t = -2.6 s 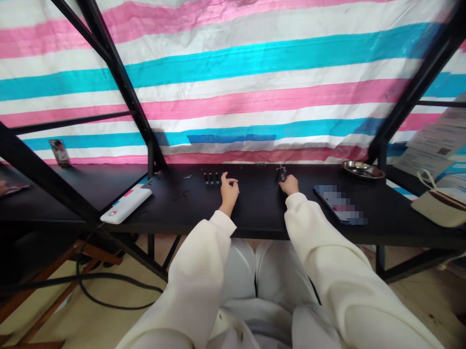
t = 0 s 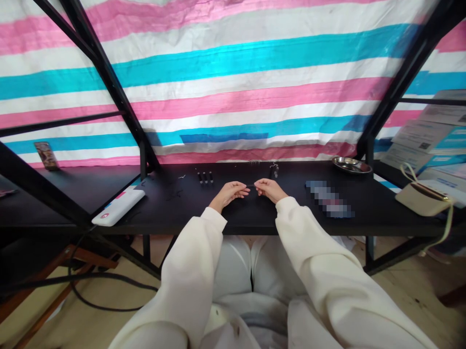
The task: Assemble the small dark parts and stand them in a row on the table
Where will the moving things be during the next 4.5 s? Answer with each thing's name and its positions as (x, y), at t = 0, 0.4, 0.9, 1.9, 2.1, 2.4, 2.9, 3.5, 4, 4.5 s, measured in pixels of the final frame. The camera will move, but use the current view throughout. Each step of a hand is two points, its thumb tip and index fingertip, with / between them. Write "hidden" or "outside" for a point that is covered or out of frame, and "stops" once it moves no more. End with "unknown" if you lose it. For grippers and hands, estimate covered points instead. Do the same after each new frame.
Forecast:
small dark pen-like part: (249, 187) (253, 183) (249, 188) (275, 174) (275, 172) stops
left hand: (246, 186)/(246, 187) (244, 185)/(243, 186) (248, 189)/(246, 188) (243, 184)/(241, 184) (242, 184)/(241, 185) (244, 184)/(242, 185) (244, 184)/(242, 185) (243, 184)/(242, 185) (235, 181)/(232, 179) (223, 179)/(208, 174)
right hand: (255, 184)/(257, 186) (260, 178)/(263, 181) (252, 190)/(252, 191) (269, 178)/(270, 182) (270, 177)/(270, 179) (270, 177)/(270, 178) (271, 176)/(271, 178) (275, 179)/(275, 178) (276, 180)/(276, 180) (276, 182)/(278, 181)

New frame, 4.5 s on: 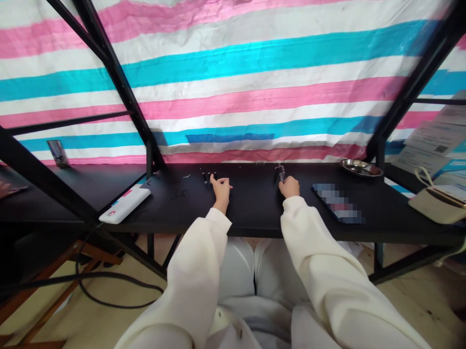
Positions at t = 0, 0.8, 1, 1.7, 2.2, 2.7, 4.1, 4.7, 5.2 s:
small dark pen-like part: (216, 177) (220, 177) (224, 179) hidden hidden (257, 178) stops
left hand: (228, 179)/(212, 174) (232, 178)/(221, 170) (231, 179)/(226, 175) (238, 166)/(240, 163) (250, 167)/(252, 166) (259, 180)/(257, 178) (252, 179)/(252, 189) (248, 177)/(249, 184) (249, 177)/(245, 178)
right hand: (282, 183)/(283, 183) (279, 185)/(279, 185) (279, 184)/(279, 186) (274, 181)/(274, 184) (268, 176)/(268, 177) (265, 173)/(265, 178) (264, 178)/(265, 181) (262, 180)/(260, 181) (259, 186)/(259, 187)

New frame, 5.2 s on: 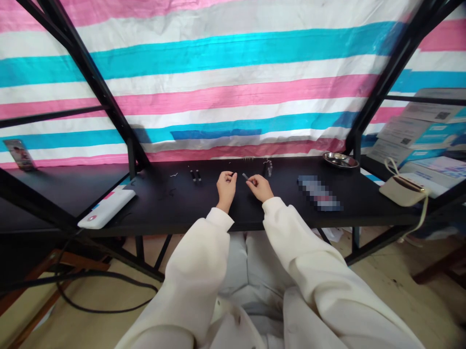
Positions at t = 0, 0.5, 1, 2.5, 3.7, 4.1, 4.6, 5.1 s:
small dark pen-like part: (245, 177) (244, 183) (269, 171) (270, 170) hidden hidden hidden hidden
small dark pen-like part: (198, 175) (198, 175) (198, 175) (198, 175) (196, 172) (223, 170) (243, 182) (244, 177)
left hand: (237, 174)/(233, 176) (244, 179)/(242, 181) unknown
right hand: (247, 182)/(248, 183) (243, 187)/(243, 186) (265, 176)/(266, 177) (269, 178)/(269, 179) (253, 175)/(257, 179) (249, 177)/(254, 176) stops

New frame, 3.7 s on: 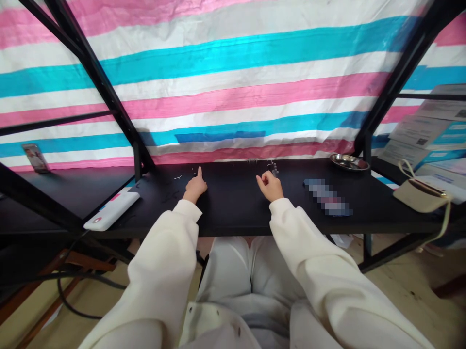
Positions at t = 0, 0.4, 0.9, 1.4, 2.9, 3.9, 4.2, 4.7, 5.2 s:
small dark pen-like part: (200, 174) (227, 172) (247, 185) (248, 180) (276, 175) stops
small dark pen-like part: (194, 175) (194, 175) (194, 175) (194, 175) (194, 175) (194, 175) (194, 175) (195, 175) (223, 170)
left hand: (205, 183)/(200, 171) (225, 173)/(225, 171) (246, 183)/(244, 181) (240, 179)/(238, 179) (270, 183)/(267, 183) (259, 189)/(254, 189) (225, 188)/(221, 190) (200, 178)/(194, 171) (218, 170)/(218, 168)
right hand: (258, 178)/(262, 182) (253, 180)/(258, 179) (253, 183)/(254, 182) (255, 181)/(257, 180) (277, 181)/(277, 182) (277, 183)/(281, 178) (280, 182)/(280, 178) (281, 181)/(281, 178) (278, 178)/(277, 176)

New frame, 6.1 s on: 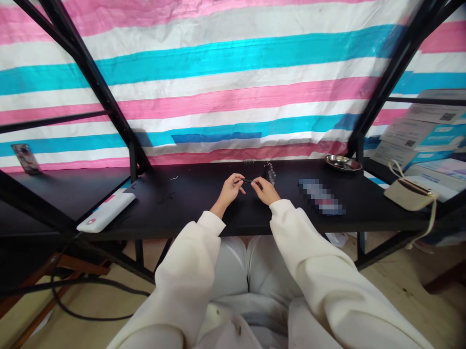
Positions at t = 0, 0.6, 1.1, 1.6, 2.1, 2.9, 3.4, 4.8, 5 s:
small dark pen-like part: (247, 181) (248, 183) (248, 180) (247, 183) (246, 182) (246, 183) (245, 186) (273, 180) (274, 180)
left hand: (244, 182)/(243, 179) (244, 181)/(242, 180) (241, 180)/(241, 179) (241, 182)/(242, 185) (240, 181)/(242, 180) (240, 180)/(240, 189) (240, 179)/(239, 190) (270, 188)/(265, 188) (269, 189)/(264, 188)
right hand: (253, 184)/(252, 185) (254, 184)/(252, 185) (256, 183)/(254, 185) (254, 185)/(252, 187) (254, 185)/(252, 186) (254, 185)/(251, 185) (249, 190)/(248, 188) (273, 186)/(274, 187) (272, 188)/(274, 188)

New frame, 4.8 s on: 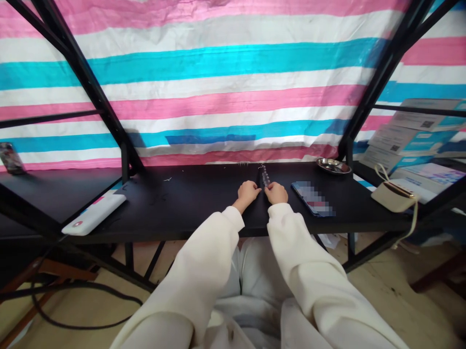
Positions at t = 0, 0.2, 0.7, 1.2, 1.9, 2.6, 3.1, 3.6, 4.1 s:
left hand: (263, 190)/(258, 190) (262, 191)/(257, 191) (257, 192)/(256, 192) (255, 192)/(257, 192) (258, 191)/(262, 181) (255, 192)/(255, 190) (250, 184)/(253, 181) (249, 182)/(249, 177) (251, 182)/(251, 172)
right hand: (266, 188)/(268, 189) (266, 190)/(267, 191) (264, 189)/(271, 186) (266, 190)/(270, 188) (266, 190)/(270, 187) (267, 190)/(268, 190) (259, 191)/(258, 192) stops

